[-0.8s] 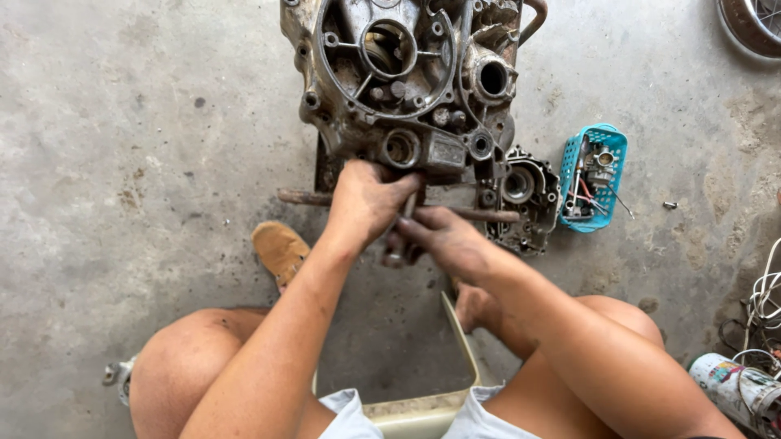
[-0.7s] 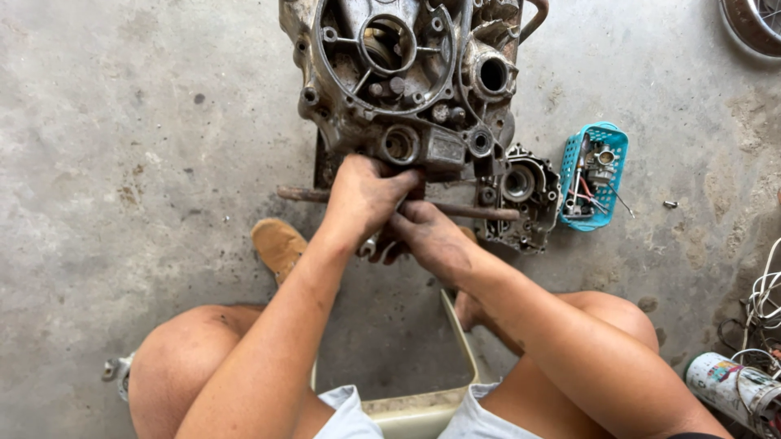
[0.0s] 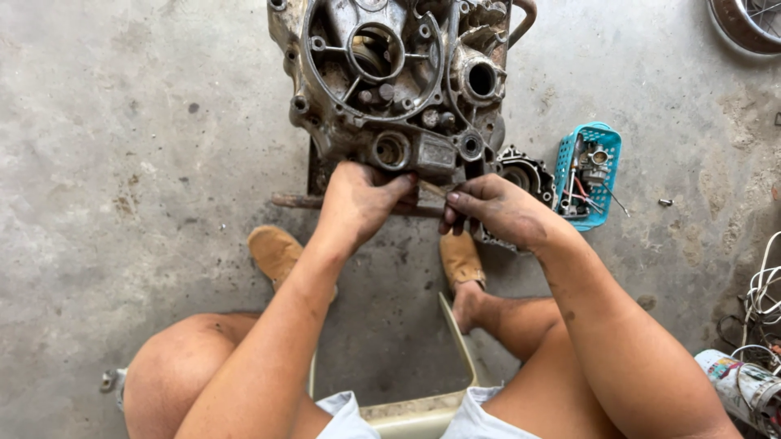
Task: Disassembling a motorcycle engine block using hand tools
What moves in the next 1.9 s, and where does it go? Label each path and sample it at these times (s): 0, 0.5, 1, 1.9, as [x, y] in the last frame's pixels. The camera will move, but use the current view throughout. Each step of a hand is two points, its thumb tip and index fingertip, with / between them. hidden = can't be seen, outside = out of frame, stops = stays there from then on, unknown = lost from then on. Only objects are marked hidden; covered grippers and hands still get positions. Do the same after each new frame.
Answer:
silver metal wrench: [447, 198] [430, 207] [398, 231] [376, 230]
right hand: [450, 197]/[448, 219] [414, 212]/[416, 231] [388, 218]/[389, 238] [379, 203]/[380, 231]

